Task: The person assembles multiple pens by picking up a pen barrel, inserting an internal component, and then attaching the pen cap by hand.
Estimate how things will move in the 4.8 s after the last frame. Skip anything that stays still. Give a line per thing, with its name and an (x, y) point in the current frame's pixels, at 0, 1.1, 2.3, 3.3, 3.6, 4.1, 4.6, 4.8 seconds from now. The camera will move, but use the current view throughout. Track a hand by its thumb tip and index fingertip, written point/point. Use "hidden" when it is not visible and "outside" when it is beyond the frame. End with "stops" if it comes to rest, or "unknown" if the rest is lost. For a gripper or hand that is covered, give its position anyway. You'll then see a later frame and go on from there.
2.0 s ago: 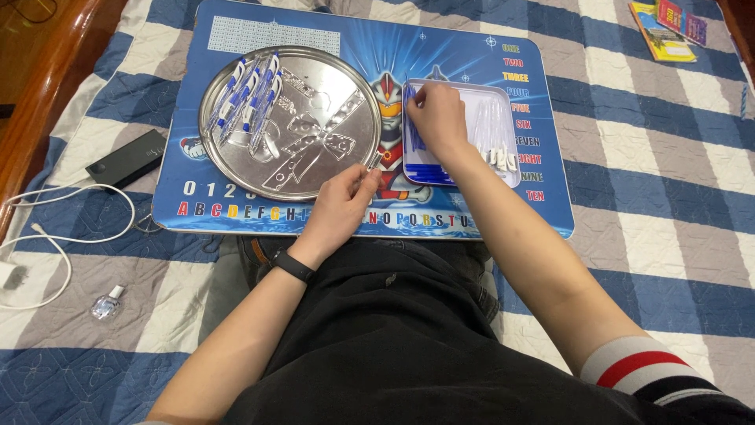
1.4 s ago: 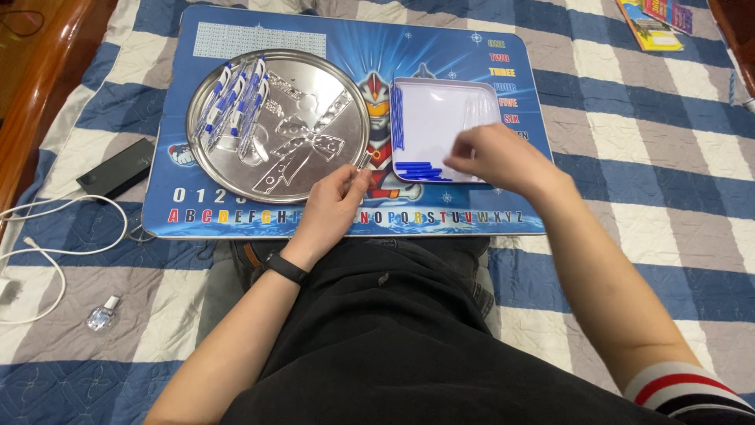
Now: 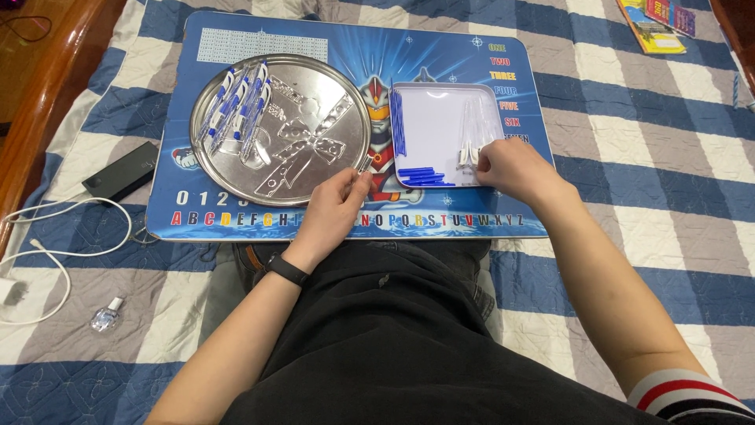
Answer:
clear pen barrel with white clip: (363, 165) (372, 176) (377, 189) (372, 185) (376, 188) (377, 189) (375, 194) (376, 195)
left hand: (364, 174)/(369, 191) (380, 181)/(381, 167) (395, 184)/(398, 175) (390, 181)/(395, 169) (394, 185)/(397, 174) (396, 188)/(397, 180) stops
right hand: (477, 180)/(484, 178) (474, 157)/(480, 145) (409, 192)/(414, 181) (418, 171)/(417, 159) (415, 182)/(416, 174) (419, 160)/(421, 154) (407, 143)/(415, 121) (395, 151)/(400, 125)

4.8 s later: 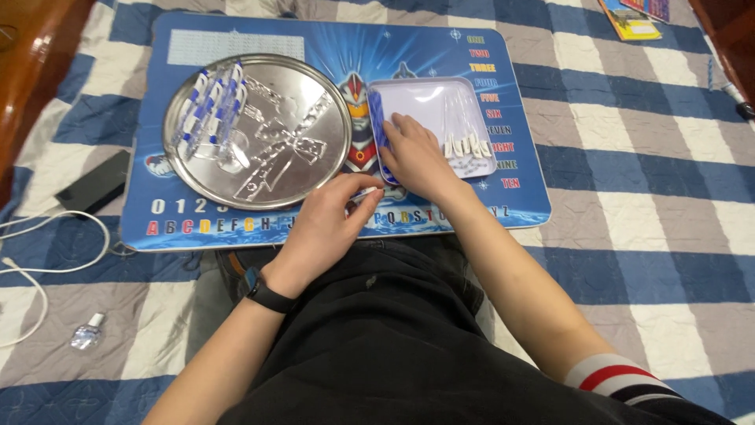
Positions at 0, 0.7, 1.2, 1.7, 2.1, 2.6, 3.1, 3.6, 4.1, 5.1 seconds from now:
clear pen barrel with white clip: (362, 195) (356, 194) (358, 195) (339, 185) (323, 176) (319, 174) (327, 186) (341, 193) stops
thin blue ink refill: hidden (381, 111) (389, 109) (392, 109) (386, 163) (368, 173) (392, 162) (394, 164) (374, 182) hidden
left hand: (379, 191)/(382, 182) (372, 190)/(376, 181) (374, 193)/(377, 183) (361, 183)/(372, 174) (342, 161)/(349, 160) (343, 156)/(350, 160) (347, 178)/(350, 173) (361, 188)/(360, 188) (368, 187)/(362, 187) (370, 190)/(364, 189)
right hand: (380, 149)/(383, 123) (393, 130)/(398, 130) (394, 129)/(404, 132) (395, 124)/(392, 117) (422, 167)/(409, 159) (398, 186)/(390, 178) (430, 152)/(428, 153) (424, 144)/(426, 147) (399, 167)/(397, 161) (401, 173)/(398, 167)

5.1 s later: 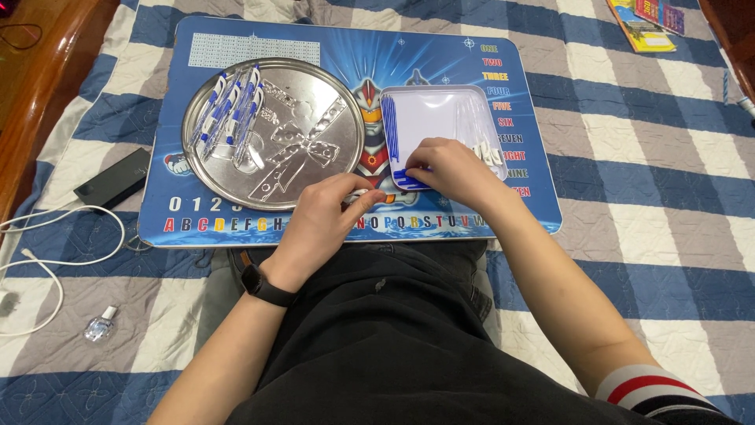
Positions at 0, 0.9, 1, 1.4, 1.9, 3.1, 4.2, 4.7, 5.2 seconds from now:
clear pen barrel with white clip: (354, 196) (351, 188) (351, 188) (353, 189) (354, 189) (375, 191) (302, 164) (310, 160) (297, 141)
blue pen cap: (412, 176) (385, 167) (385, 166) (384, 167) (386, 170) hidden hidden hidden hidden
left hand: (380, 190)/(374, 189) (371, 175)/(373, 169) (372, 176)/(374, 169) (370, 179)/(373, 171) (374, 183)/(376, 175) (391, 191)/(386, 177) (310, 150)/(316, 195) (264, 121)/(295, 130) (277, 158)/(281, 144)
right hand: (411, 174)/(409, 169) (394, 159)/(396, 142) (398, 154)/(402, 141) (396, 161)/(398, 148) (395, 157)/(393, 150) (407, 202)/(384, 186) (392, 196)/(380, 202) stops

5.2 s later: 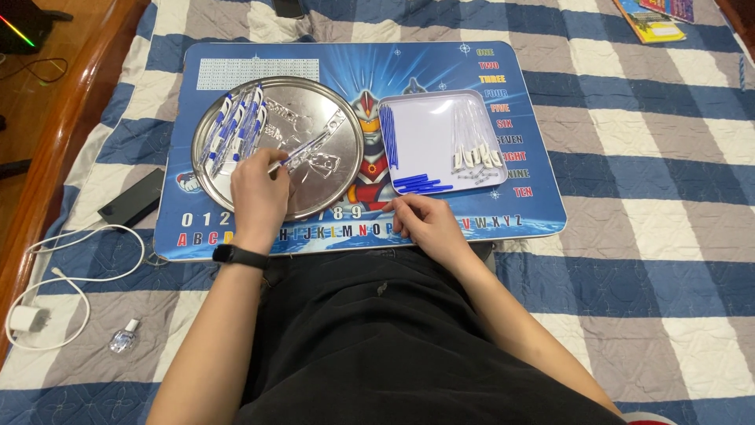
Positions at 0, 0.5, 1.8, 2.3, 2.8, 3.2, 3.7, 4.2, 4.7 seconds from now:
clear pen barrel with white clip: (296, 152) (289, 146) (245, 141) stops
clear pen barrel with white clip: hidden hidden (482, 131) (480, 130) (479, 100) (413, 151) (360, 175) (351, 212) (347, 221)
left hand: (282, 169)/(286, 156) (275, 167)/(280, 156) (286, 174)/(289, 167) (288, 174)/(295, 168) (303, 174)/(312, 166) (382, 189)/(386, 166) (356, 179)/(353, 150) (352, 178)/(355, 152) (353, 186)/(358, 160)
right hand: (396, 202)/(386, 209) (398, 203)/(386, 210) (477, 142)/(476, 131) (478, 142)/(481, 123) (478, 127)/(492, 89) (390, 185)/(390, 163) (484, 181)/(485, 168) (481, 184)/(487, 175) (480, 186)/(490, 181)

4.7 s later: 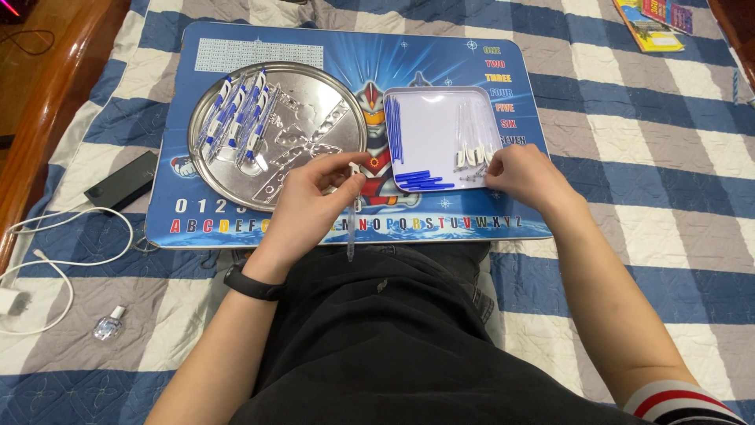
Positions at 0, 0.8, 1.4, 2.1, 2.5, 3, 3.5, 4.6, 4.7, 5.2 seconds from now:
clear pen barrel with white clip: (353, 213) (371, 207) (378, 200) (373, 198) (373, 199) (369, 200) stops
thin blue ink refill: hidden hidden hidden hidden hidden hidden hidden (402, 129) (402, 129) (417, 122)
left hand: (361, 177)/(367, 151) (403, 194)/(408, 198) (399, 198)/(404, 184) (397, 193)/(401, 181) (395, 194)/(399, 182) (392, 194)/(394, 184) stops
right hand: (483, 184)/(492, 180) (413, 201)/(407, 191) (407, 171)/(402, 164) (412, 183)/(412, 178) (407, 180)/(408, 175) (384, 144)/(379, 119) (398, 135)/(396, 125) (413, 130)/(407, 120) (413, 131)/(406, 121) (421, 128)/(420, 120)

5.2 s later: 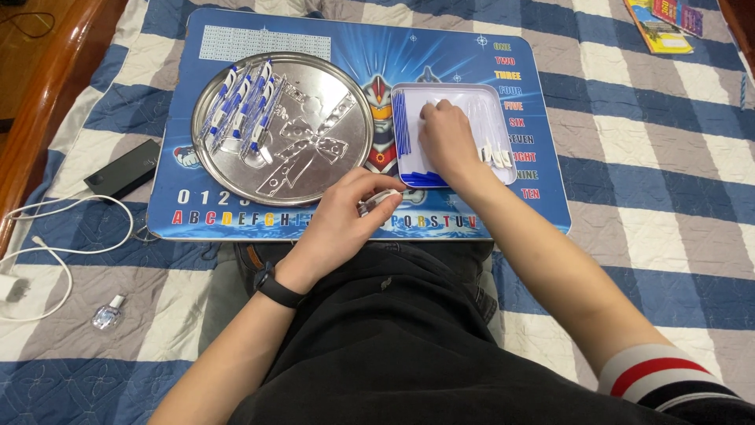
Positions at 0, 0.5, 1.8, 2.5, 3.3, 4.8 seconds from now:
clear pen barrel with white clip: (376, 199) (367, 195) (345, 178) (359, 178) (367, 184) (367, 186)
thin blue ink refill: (425, 118) (431, 109) (386, 164) hidden hidden hidden
blue pen cap: hidden hidden hidden hidden (430, 174) (396, 163)
left hand: (399, 197)/(403, 183) (388, 192)/(394, 177) (362, 173)/(365, 168) (378, 175)/(381, 166) (381, 182)/(384, 174) (385, 173)/(388, 172)
right hand: (429, 124)/(428, 116) (435, 126)/(439, 109) (410, 162)/(402, 154) (434, 177)/(436, 163) (437, 182)/(436, 175) (403, 156)/(398, 143)

